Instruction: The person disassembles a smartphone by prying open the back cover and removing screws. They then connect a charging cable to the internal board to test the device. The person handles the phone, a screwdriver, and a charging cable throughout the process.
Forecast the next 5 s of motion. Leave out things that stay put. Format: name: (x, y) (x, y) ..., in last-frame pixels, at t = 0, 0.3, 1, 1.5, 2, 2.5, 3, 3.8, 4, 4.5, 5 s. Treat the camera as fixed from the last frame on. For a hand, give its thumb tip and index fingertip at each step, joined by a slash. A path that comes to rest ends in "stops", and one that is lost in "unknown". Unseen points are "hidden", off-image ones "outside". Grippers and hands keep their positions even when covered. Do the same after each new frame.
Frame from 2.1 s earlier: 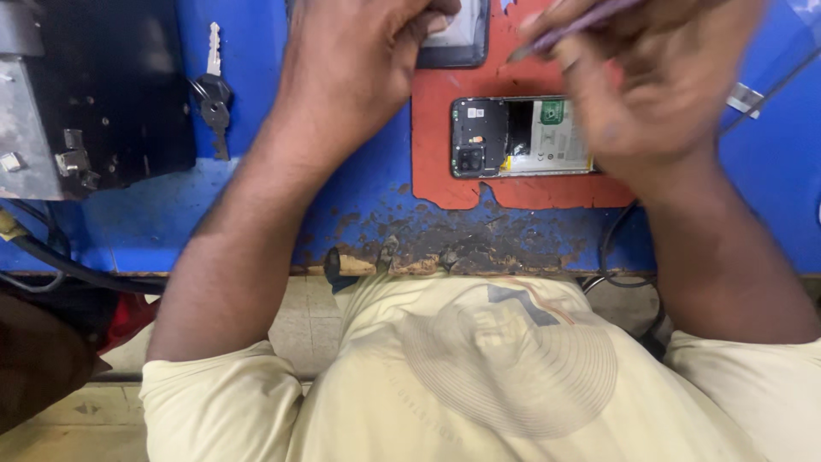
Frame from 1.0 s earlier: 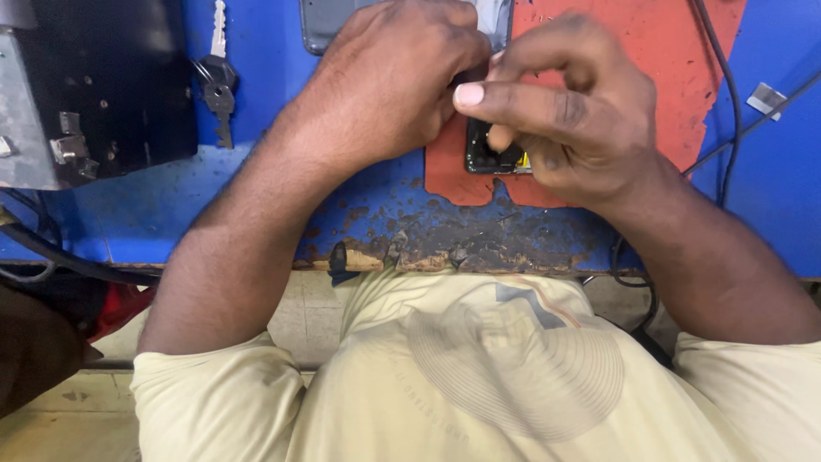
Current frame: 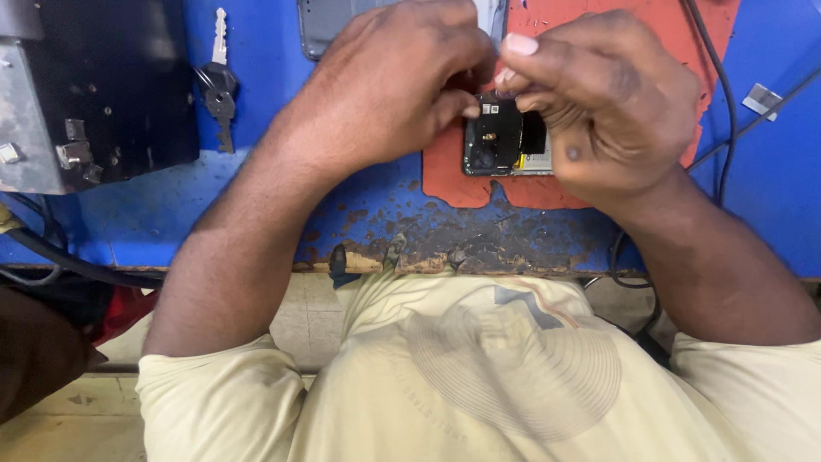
opened smartphone: (536, 136) (549, 132) (551, 147) (553, 145) (564, 133) (567, 136) (589, 132) (568, 140) (536, 142) (507, 152) (485, 174)
purple precision screwdriver: (508, 77) (612, 44) (531, 90) (529, 92) (598, 62) (632, 46) (660, 29) (615, 49) (529, 84) (485, 98) (470, 104)
left hand: (468, 102)/(472, 78) (502, 65)/(506, 62) (493, 89)/(506, 69) (500, 97)/(504, 70) (507, 96)/(519, 77) (515, 101)/(509, 86) (526, 98)/(510, 87) (481, 62)/(485, 46) (451, 91)/(453, 84) (443, 94)/(454, 84) (442, 109)/(445, 91)
right hand: (528, 69)/(525, 51) (584, 60)/(604, 24) (545, 84)/(540, 59) (552, 75)/(523, 66) (596, 65)/(618, 20) (616, 58)/(656, 1) (638, 35)/outside (594, 45)/outside (521, 82)/(536, 45) (482, 93)/(481, 65) (470, 125)/(420, 136)

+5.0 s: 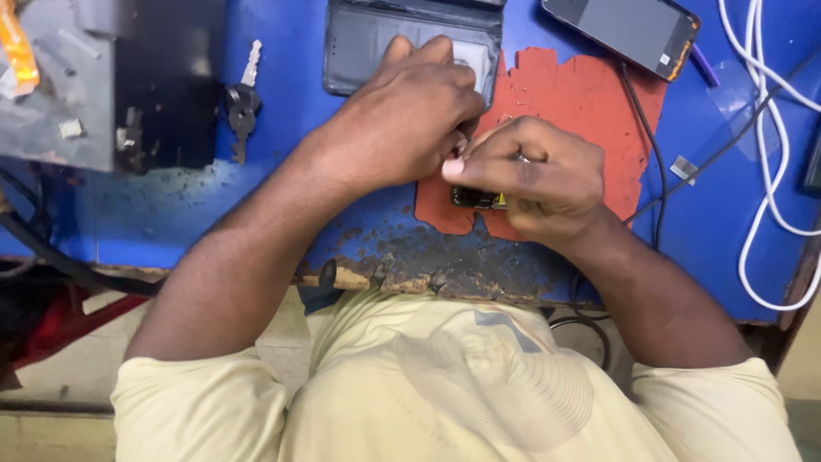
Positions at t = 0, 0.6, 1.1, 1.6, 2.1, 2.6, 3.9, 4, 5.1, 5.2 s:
opened smartphone: (498, 198) (506, 188) (510, 183) (510, 182) (537, 171) (541, 168) (498, 197) stops
purple precision screwdriver: (492, 140) (479, 144) (478, 145) (478, 141) (583, 103) (628, 88) hidden hidden hidden hidden
left hand: (455, 145)/(459, 131) (456, 137)/(465, 129) (461, 132)/(468, 123) (463, 131)/(469, 124) (499, 124)/(504, 112) (489, 97)/(499, 90) (489, 145)/(485, 135) (486, 147)/(480, 139) (480, 140)/(486, 123) (478, 140)/(484, 121)
right hand: (487, 158)/(455, 159) (485, 139)/(474, 126) (494, 132)/(475, 123) (499, 133)/(481, 115) (572, 99)/(609, 70) (590, 104)/(634, 75) (498, 174)/(469, 168) (508, 169)/(471, 167) (503, 170)/(473, 163) (498, 168)/(472, 164)

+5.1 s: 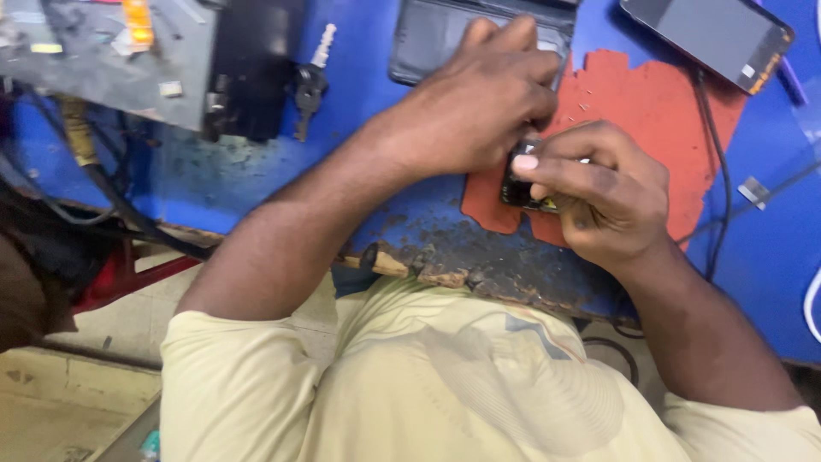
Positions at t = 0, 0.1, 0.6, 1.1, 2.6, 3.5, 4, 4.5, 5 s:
opened smartphone: (546, 201) (551, 201) (585, 183) (583, 179) (591, 174) (604, 171) (583, 177) (583, 178) (590, 179)
purple precision screwdriver: hidden hidden (608, 149) (622, 145) hidden hidden (649, 128) (660, 100) (655, 113)
left hand: (531, 140)/(538, 123) (529, 140)/(537, 122) (526, 150)/(535, 134) (563, 123)/(568, 116) (525, 143)/(532, 131) (532, 151)/(531, 132) (550, 154)/(562, 130) (565, 142)/(583, 128) (548, 170)/(564, 164)
right hand: (553, 173)/(526, 161) (548, 170)/(525, 161) (607, 141)/(621, 119) (603, 132)/(633, 107) (539, 196)/(507, 187) (531, 196)/(508, 183) (649, 130)/(655, 113) (730, 114)/(729, 106) (683, 122)/(685, 138)

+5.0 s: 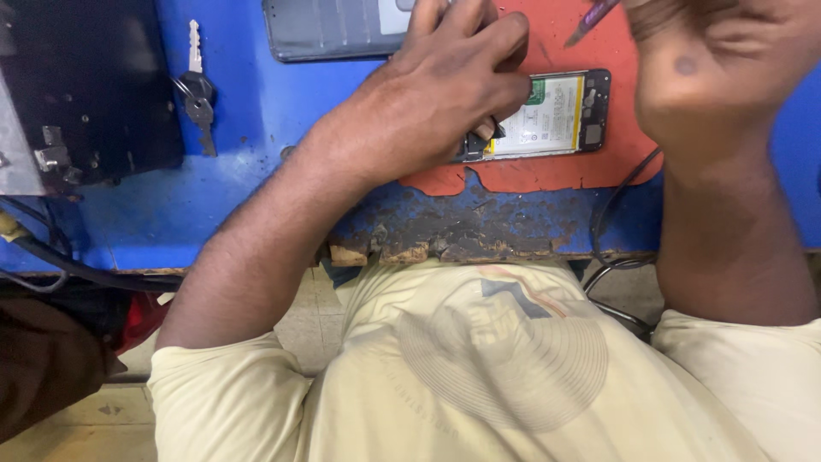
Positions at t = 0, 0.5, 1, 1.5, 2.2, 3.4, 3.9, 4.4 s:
opened smartphone: (530, 118) (526, 131) (518, 135) (522, 124) (508, 125) (513, 119) (504, 119) (482, 51)
purple precision screwdriver: (598, 13) (554, 78) (555, 97) (560, 94) (554, 101) (608, 8) outside outside
black motherboard cover plate: (472, 144) (490, 138) (498, 139) (505, 135) (438, 136) hidden (348, 4) (348, 4)
left hand: (482, 118)/(498, 108) (469, 123)/(481, 120) (469, 126)/(477, 118) (440, 132)/(455, 118) (418, 118)/(412, 92) unknown
right hand: (640, 13)/(648, 33) (553, 94)/(545, 58) (540, 111)/(537, 89) (542, 111)/(537, 88) (533, 119)/(539, 89) (579, 42)/(602, 21) (521, 167)/(510, 74) (486, 136)/(529, 16)

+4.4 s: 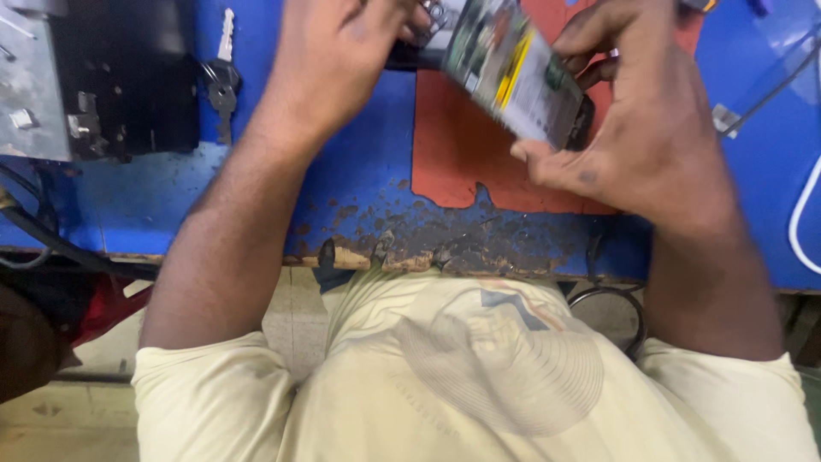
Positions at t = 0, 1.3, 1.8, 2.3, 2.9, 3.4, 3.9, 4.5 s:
opened smartphone: (518, 74) (518, 86) (503, 97) (496, 90) (491, 84) (491, 85) (457, 49) (447, 23)
black charging cable: (597, 246) (597, 246) (597, 246) (597, 246) (597, 246) (597, 246) (647, 189) (576, 124)
left hand: outside/(434, 6) (534, 106)/(536, 82) (524, 115)/(544, 82) (521, 98)/(548, 73) (520, 80)/(537, 67) (523, 78)/(545, 45) (487, 22)/(515, 9) outside
right hand: (521, 148)/(577, 45) (571, 83)/(589, 73) (572, 92)/(586, 81) (584, 75)/(593, 64) (579, 63)/(560, 36) (583, 81)/(555, 38) (698, 41)/(711, 32) (571, 131)/(584, 103)

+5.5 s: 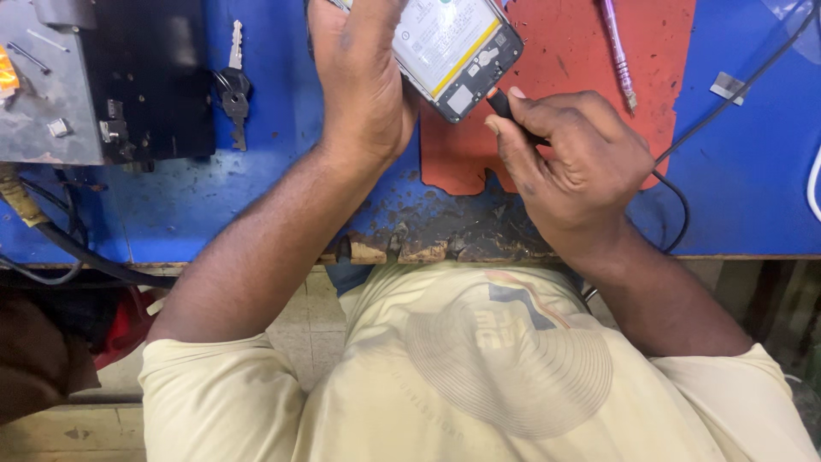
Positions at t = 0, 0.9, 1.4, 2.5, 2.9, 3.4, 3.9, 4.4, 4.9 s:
opened smartphone: (443, 28) (495, 47) (482, 38) (508, 3) outside outside (503, 1) stops
black charging cable: (526, 128) (566, 161) stops
left hand: outside (511, 71)/outside (495, 64)/(514, 21) outside outside outside stops
right hand: (492, 117)/(522, 106) (582, 43)/outside (547, 50)/outside (546, 60)/(538, 7) (538, 79)/(535, 25) stops

